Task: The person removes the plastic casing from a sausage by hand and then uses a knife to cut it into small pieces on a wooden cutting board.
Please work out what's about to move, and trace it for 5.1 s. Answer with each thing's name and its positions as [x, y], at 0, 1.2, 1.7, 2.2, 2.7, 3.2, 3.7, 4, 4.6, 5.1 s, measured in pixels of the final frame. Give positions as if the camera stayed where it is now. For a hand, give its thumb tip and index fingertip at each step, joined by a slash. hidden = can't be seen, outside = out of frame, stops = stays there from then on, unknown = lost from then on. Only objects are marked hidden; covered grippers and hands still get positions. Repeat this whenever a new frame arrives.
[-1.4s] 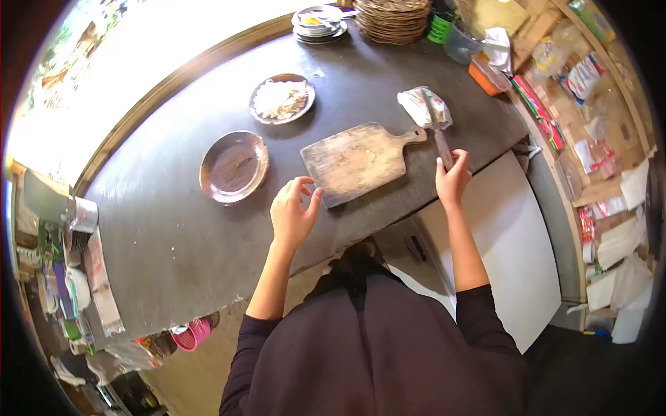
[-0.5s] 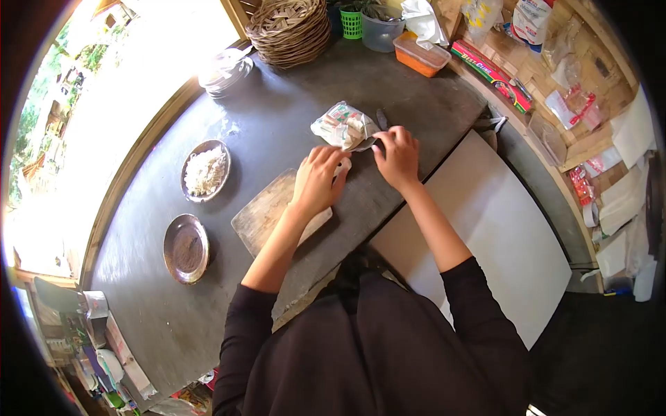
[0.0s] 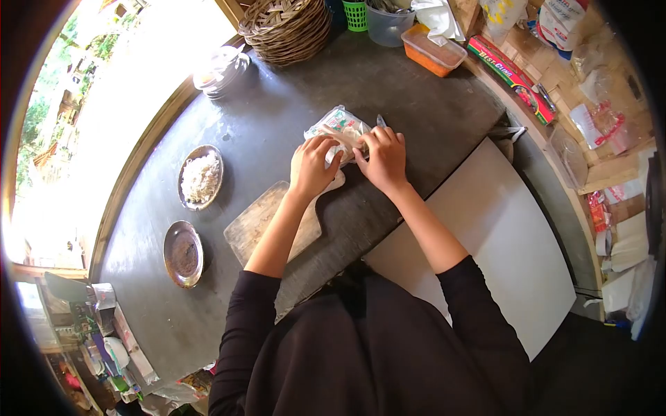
dark-handled knife: [381, 122] [381, 122] [388, 161] [410, 149] [296, 256] [309, 253] [309, 253] [314, 253] [306, 278] [312, 263]
sausage: hidden [241, 295] [228, 287] [230, 295] [235, 295] [238, 304] [242, 305] [241, 303] [238, 299] [234, 299]
left hand: [339, 153]/[336, 143] [229, 307]/[217, 295] [213, 290]/[211, 274] [209, 296]/[208, 269] [213, 293]/[216, 262] [214, 299]/[217, 269] [226, 298]/[220, 271] [224, 298]/[218, 271] [224, 295]/[211, 270] [221, 296]/[208, 271]
right hand: [357, 150]/[362, 145] [268, 291]/[263, 278] [383, 198]/[393, 186] [409, 190]/[423, 183] [319, 281]/[313, 259] [331, 279]/[326, 256] [328, 279]/[322, 256] [330, 281]/[324, 256] [331, 290]/[315, 266] [331, 280]/[316, 255]

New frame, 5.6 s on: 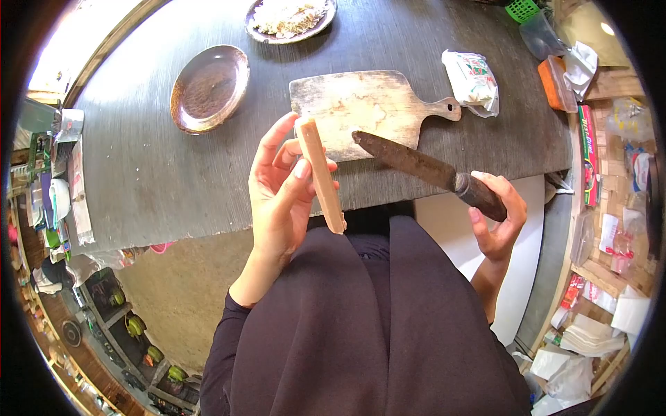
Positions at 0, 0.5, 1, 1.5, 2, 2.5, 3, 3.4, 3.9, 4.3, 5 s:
dark-handled knife: [434, 172] [447, 157] [461, 162] [453, 164] [460, 161] [472, 146] [467, 144] [456, 149] [465, 157] [467, 144] [481, 155]
sausage: [321, 176] [309, 167] [313, 153] [325, 146] stops
left hand: [306, 161]/[290, 111] [297, 154]/[280, 112] [304, 139]/[285, 109] [316, 132]/[296, 103] stops
right hand: [471, 209]/[479, 175] [467, 181]/[472, 171] [487, 177]/[474, 195] [484, 172]/[468, 196] [489, 174]/[481, 184] [497, 169]/[489, 172] [493, 166]/[489, 168] [479, 167]/[478, 166] [491, 174]/[487, 180] [491, 166]/[486, 171] [508, 170]/[493, 183]

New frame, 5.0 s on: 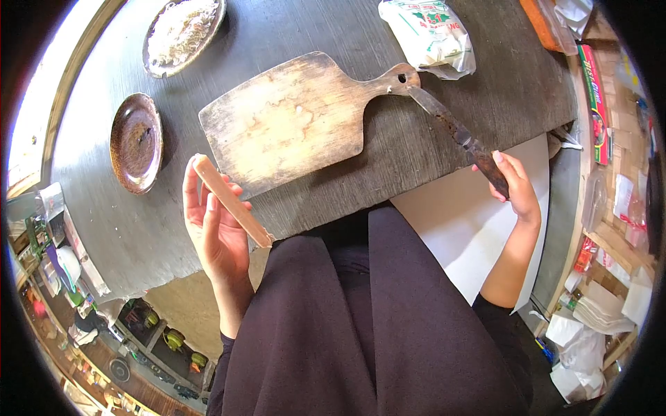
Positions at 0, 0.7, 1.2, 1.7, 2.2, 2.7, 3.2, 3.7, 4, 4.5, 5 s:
dark-handled knife: [458, 132] [390, 158] [378, 227] [374, 265] [378, 261] [393, 241] [396, 144] [346, 168] [353, 169] [399, 147] [396, 145]
sausage: [233, 202] [261, 213] [237, 282] [242, 312] [246, 307] [265, 275] [263, 158] [268, 160] [267, 158] [264, 156] [247, 157]
left hand: [210, 198]/[191, 160] [225, 215]/[227, 151] [206, 289]/[222, 182] [219, 317]/[227, 211] [223, 316]/[232, 206] [231, 282]/[237, 197] [256, 171]/[245, 139] [294, 185]/[252, 149] unknown
right hand: [496, 151]/[478, 166] [449, 201]/[443, 175] [442, 255]/[447, 209] [440, 289]/[447, 231] [448, 288]/[452, 228] [463, 261]/[464, 216] [439, 174]/[427, 187] [400, 190]/[392, 204] [400, 191]/[395, 197] [434, 174]/[429, 178] [433, 175]/[427, 180]

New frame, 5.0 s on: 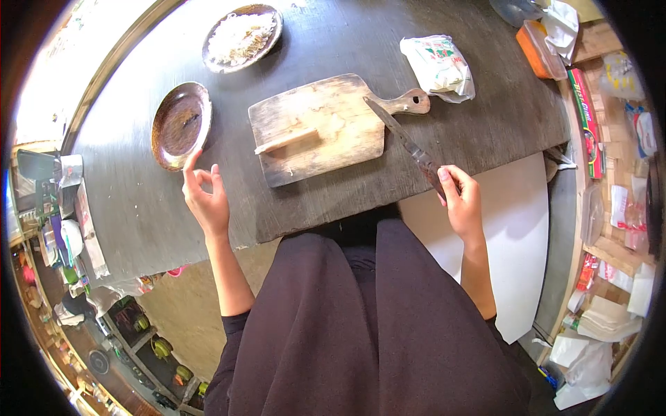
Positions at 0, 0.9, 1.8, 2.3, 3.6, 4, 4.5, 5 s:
dark-handled knife: [410, 147] [361, 164] [437, 157] [438, 153] [414, 152] [420, 165] [420, 177] [411, 181]
wooden cutting board: [318, 128] [318, 128] [318, 128] [318, 128] [318, 128] [322, 135] [320, 142] [320, 142]
left hand: [220, 168]/[194, 148] [258, 154]/[249, 129] [218, 156]/[206, 136] [230, 161]/[225, 144] [267, 165]/[261, 145] [289, 175]/[266, 131] [290, 176]/[261, 128] [290, 176]/[265, 126]
right hand: [439, 170]/[434, 178] [378, 201]/[383, 179] [440, 189]/[444, 183] [455, 174]/[440, 179] [424, 192]/[428, 168] [429, 212]/[433, 188] [428, 224]/[434, 201] [421, 210]/[421, 205]

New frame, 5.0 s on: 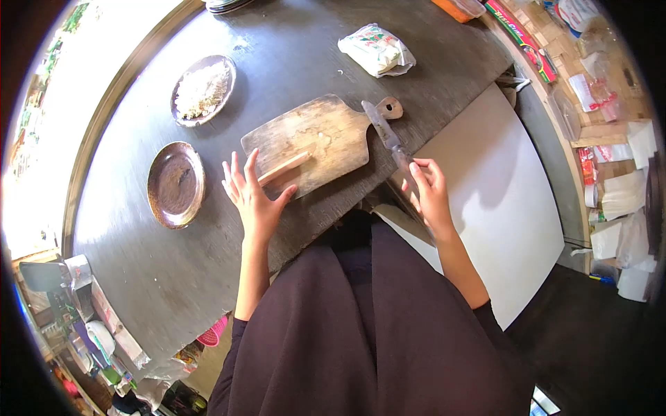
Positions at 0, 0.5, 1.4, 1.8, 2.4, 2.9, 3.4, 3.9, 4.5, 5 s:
dark-handled knife: [394, 148] [436, 150] [329, 96] [339, 112] [351, 130] [387, 130] [357, 121] [319, 152] [313, 158] [314, 161]
sausage: [283, 168] [283, 168] [283, 168] [289, 164] [295, 161] [297, 160] [293, 157] [286, 156] [287, 153] [291, 151]
wooden cutting board: [308, 147] [308, 147] [308, 147] [307, 146] [294, 138] stops
left hand: [291, 188]/[255, 152] [291, 188]/[256, 150] [388, 214]/[386, 179] [290, 182]/[286, 166] [292, 169]/[289, 161] [293, 168]/[287, 159] [288, 167]/[284, 158] [286, 160]/[280, 154] [287, 156]/[284, 153] [289, 155]/[284, 151]
right hand: [413, 167]/[411, 164] [450, 180]/[443, 181] [345, 150]/[362, 127] [389, 97]/[385, 75] [364, 164]/[369, 139] [397, 156]/[397, 141] [371, 145]/[372, 132] [349, 178]/[334, 148] [342, 192]/[325, 164] [335, 192]/[318, 164]

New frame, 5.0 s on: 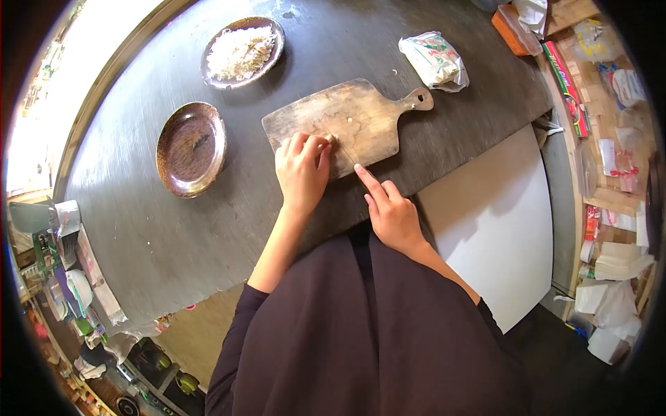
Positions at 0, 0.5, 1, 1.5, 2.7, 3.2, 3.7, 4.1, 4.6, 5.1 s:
dark-handled knife: [353, 161] [341, 150] [352, 163] [345, 153] [367, 169] [367, 165] [372, 155] [415, 121] [404, 77] [354, 75]
sausage: [326, 141] [326, 141] [328, 140] [327, 142] [328, 139] [331, 140] [344, 133] [359, 143] [371, 147] [356, 148]
left hand: [327, 148]/[323, 143] [329, 145]/[327, 139] [328, 146]/[328, 139] [329, 147]/[328, 140] [329, 144]/[322, 139] [332, 143]/[324, 138] [334, 140]/[327, 126] [340, 146]/[329, 128] [356, 151]/[347, 133] [343, 158]/[335, 139]
right hand: [366, 197]/[358, 166] [361, 193]/[354, 161] [365, 200]/[359, 169] [365, 197]/[357, 165] [383, 203]/[378, 172] [385, 201]/[379, 171] [393, 191]/[386, 160] [432, 161]/[429, 127] [395, 151]/[394, 140] [362, 152]/[360, 151]

